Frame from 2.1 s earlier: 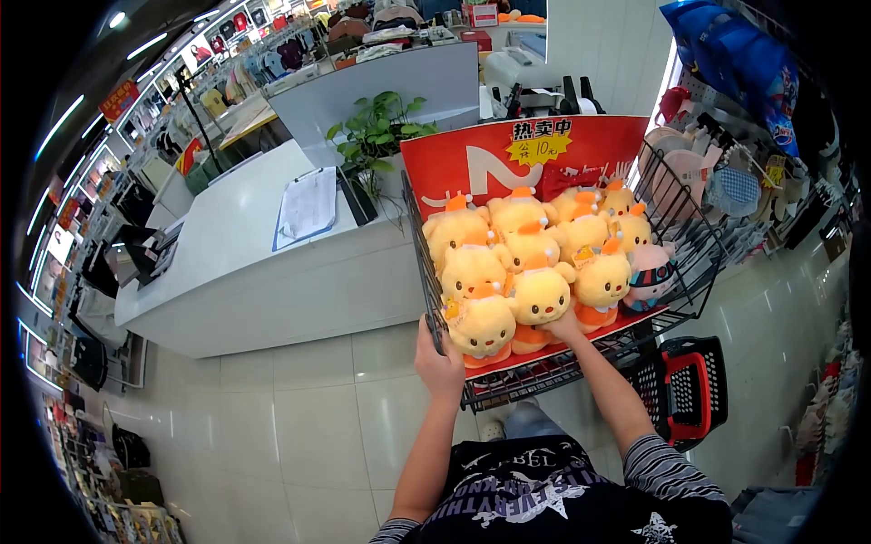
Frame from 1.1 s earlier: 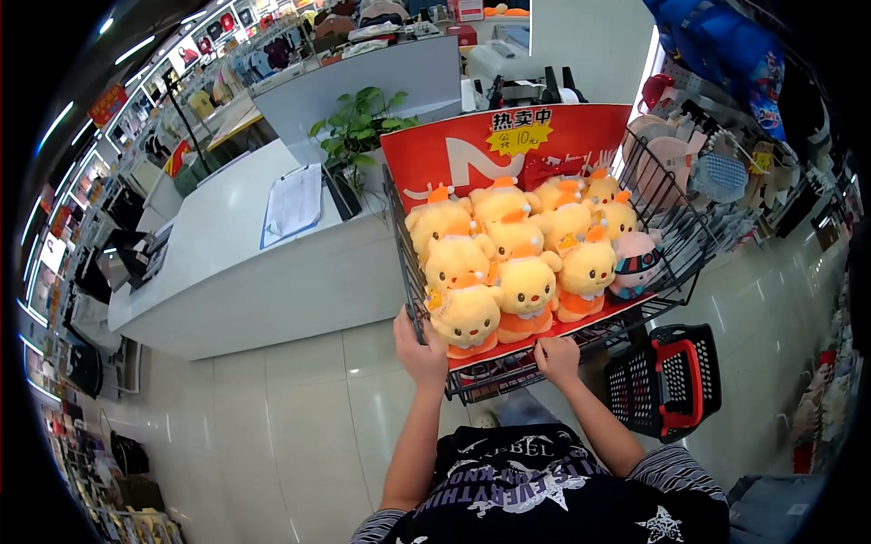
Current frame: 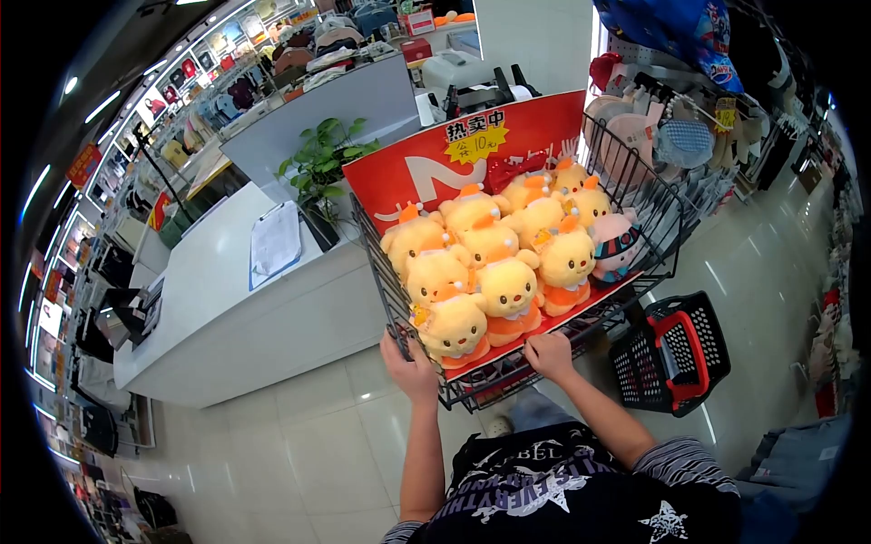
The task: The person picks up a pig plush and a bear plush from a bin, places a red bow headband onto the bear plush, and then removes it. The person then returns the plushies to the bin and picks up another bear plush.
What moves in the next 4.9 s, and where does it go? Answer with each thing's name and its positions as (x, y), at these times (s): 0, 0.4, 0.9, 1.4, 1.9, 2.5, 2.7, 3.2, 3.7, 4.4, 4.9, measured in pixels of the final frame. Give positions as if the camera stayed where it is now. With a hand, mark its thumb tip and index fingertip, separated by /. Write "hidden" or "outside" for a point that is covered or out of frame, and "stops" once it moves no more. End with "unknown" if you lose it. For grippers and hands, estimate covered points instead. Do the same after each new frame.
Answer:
pink pig plush with striped hat and blue shirt: (614, 246) (614, 246) (614, 246) (614, 246) (614, 246) (646, 292) (634, 328) (565, 341) (545, 329) (551, 292) (541, 301)
left hand: (410, 341)/(396, 327) (412, 340)/(398, 326) (436, 343)/(408, 329) (619, 246)/(619, 236) (609, 232)/(605, 228) (641, 258)/(639, 265) (619, 297)/(620, 301) (534, 321)/(534, 316) (504, 287)/(506, 280) (525, 227)/(522, 230) (525, 236)/(524, 241)
right hand: (529, 344)/(536, 348) (530, 345)/(537, 349) (574, 352)/(573, 347) (701, 341)/(708, 327) (698, 342)/(704, 328) (718, 272)/(717, 256) (679, 283)/(670, 271) (603, 285)/(600, 282) (588, 276)/(583, 276) (614, 282)/(605, 264) (613, 267)/(603, 262)

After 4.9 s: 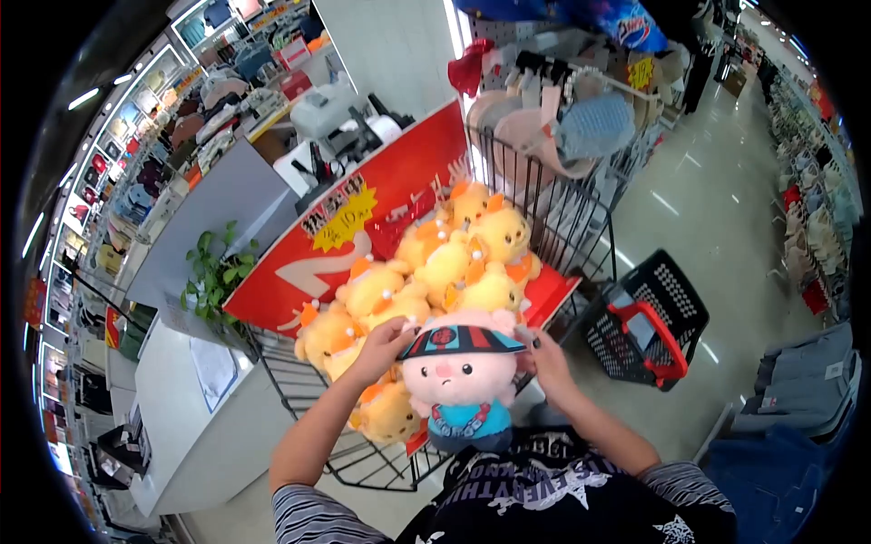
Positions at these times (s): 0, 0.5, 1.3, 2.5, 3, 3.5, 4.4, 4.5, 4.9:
pink pig plush with striped hat and blue shirt: (463, 379) (467, 366) (461, 381) (471, 331) (471, 330) (482, 356) (474, 336) (477, 339) (482, 343)
left hand: (416, 337)/(417, 342) (409, 326)/(408, 324) (410, 330)/(441, 332) (437, 368)/(453, 337) (430, 387)/(453, 337) (452, 398)/(458, 332) (449, 386)/(443, 316) (449, 387)/(442, 316) (451, 393)/(446, 319)
right hand: (526, 344)/(516, 335) (526, 349)/(525, 312) (444, 419)/(494, 344) (503, 373)/(516, 339) (473, 416)/(508, 344) (500, 380)/(514, 354) (483, 392)/(480, 384) (488, 391)/(486, 382) (496, 381)/(498, 372)

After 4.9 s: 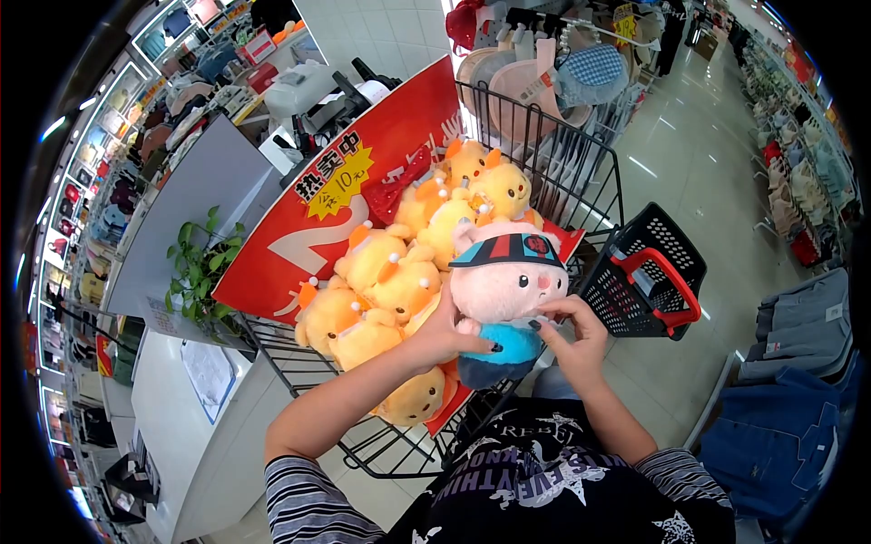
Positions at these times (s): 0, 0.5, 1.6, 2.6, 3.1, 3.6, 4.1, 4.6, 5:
pink pig plush with striped hat and blue shirt: (506, 296) (506, 290) (505, 284) (512, 270) (516, 279) (551, 289) (537, 287) (526, 276) (525, 277)
left hand: (492, 349)/(470, 270) (487, 343)/(474, 270) (482, 332)/(483, 281) (479, 308)/(480, 319) (465, 301)/(471, 294) (475, 305)/(495, 310) (486, 320)/(496, 303) (481, 315)/(487, 308) (476, 317)/(488, 307)
right hand: (540, 326)/(541, 316) (567, 310)/(559, 306) (543, 349)/(572, 296) (567, 313)/(572, 286) (546, 340)/(546, 299) (576, 321)/(571, 296) (591, 309)/(581, 293) (589, 327)/(584, 310) (561, 326)/(553, 298)

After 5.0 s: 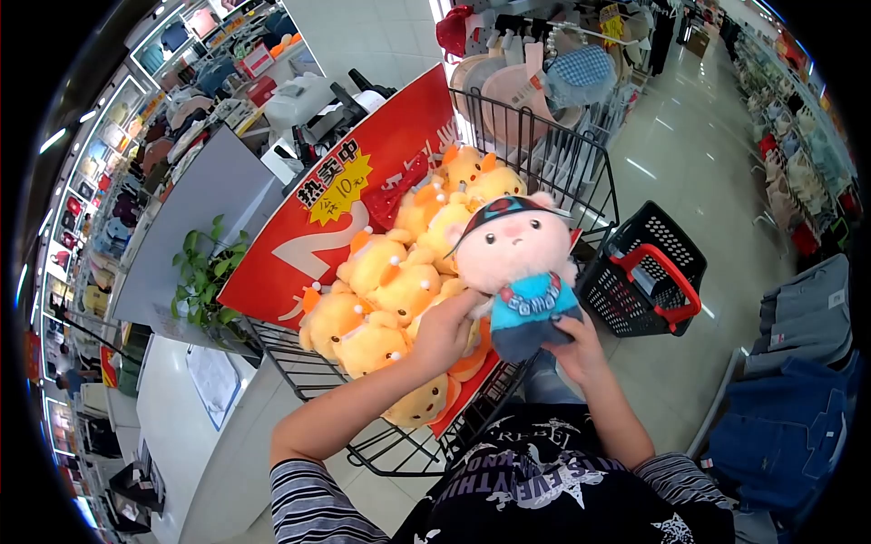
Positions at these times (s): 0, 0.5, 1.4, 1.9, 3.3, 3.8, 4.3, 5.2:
pink pig plush with striped hat and blue shirt: (520, 272) (527, 266) (521, 267) (507, 276) (515, 267) (517, 272) (517, 275) (503, 289)
left hand: (473, 312)/(485, 302) (449, 270)/(468, 268) (450, 287)/(460, 273) (469, 302)/(467, 261) (479, 302)/(484, 281) (485, 320)/(488, 280) (487, 328)/(488, 279) (505, 358)/(506, 309)
right hand: (557, 318)/(549, 292) (544, 337)/(551, 286) (546, 336)/(548, 284) (539, 348)/(558, 280) (536, 344)/(557, 301) (539, 350)/(557, 291) (543, 353)/(559, 306) (523, 347)/(545, 298)

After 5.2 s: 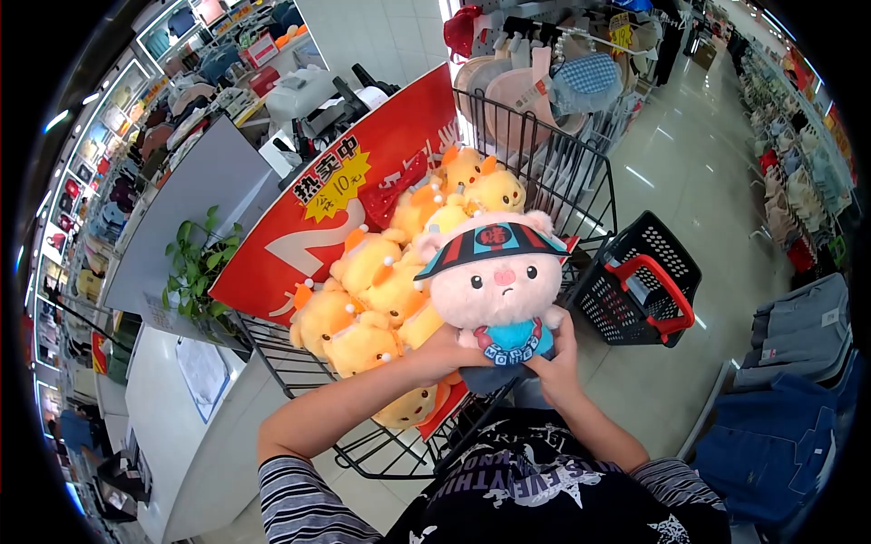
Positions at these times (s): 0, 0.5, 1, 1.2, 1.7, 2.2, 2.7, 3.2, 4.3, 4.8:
pink pig plush with striped hat and blue shirt: (498, 296) (495, 283) (502, 292) (497, 297) (493, 274) (462, 233) (397, 195) (410, 202) (483, 267) (478, 272)
left hand: (497, 366)/(500, 316) (483, 355)/(483, 300) (491, 374)/(493, 321) (493, 392)/(498, 332) (485, 365)/(486, 321) (448, 302)/(428, 263) (396, 272)/(366, 238) (419, 284)/(392, 260) (469, 345)/(476, 296) (472, 344)/(472, 294)
right hand: (516, 356)/(540, 308) (512, 349)/(537, 302) (514, 370)/(554, 318) (512, 369)/(553, 318) (489, 360)/(536, 295) (468, 318)/(509, 251) (424, 261)/(439, 206) (456, 269)/(457, 203) (488, 358)/(536, 288) (500, 348)/(534, 288)

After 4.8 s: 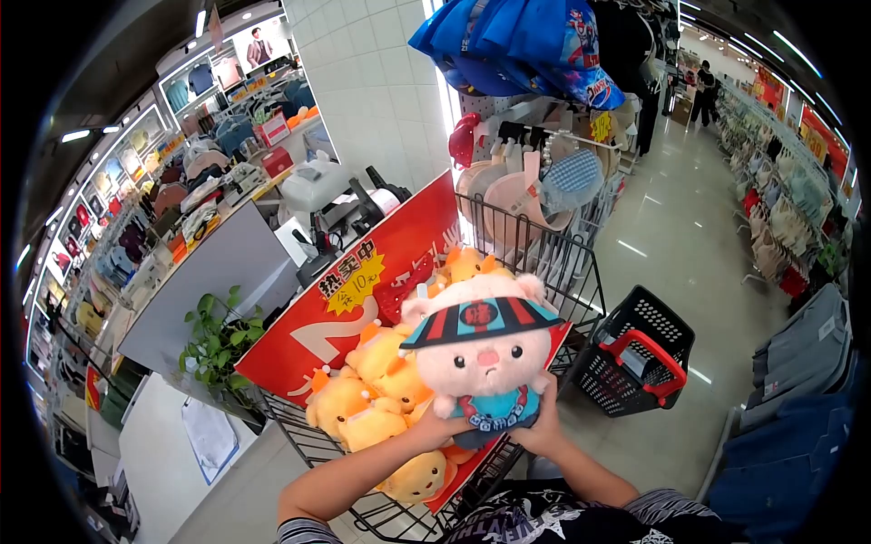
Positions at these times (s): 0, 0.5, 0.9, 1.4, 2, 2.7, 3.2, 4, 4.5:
pink pig plush with striped hat and blue shirt: (483, 362) (497, 366) (514, 377) (536, 410) (549, 411) (565, 405) (532, 370) (540, 384) (526, 375)
left hand: (480, 421)/(478, 380) (477, 422)/(480, 386) (479, 423)/(489, 405) (495, 449)/(507, 431) (502, 452)/(511, 435) (504, 436)/(517, 425) (490, 410)/(503, 403) (496, 419)/(505, 418) (492, 420)/(490, 402)
right hand: (503, 424)/(531, 373) (538, 380)/(519, 352) (536, 375)/(504, 359) (552, 367)/(530, 344) (571, 376)/(540, 357) (602, 367)/(548, 344) (519, 392)/(489, 382) (558, 395)/(536, 387) (552, 416)/(533, 387)

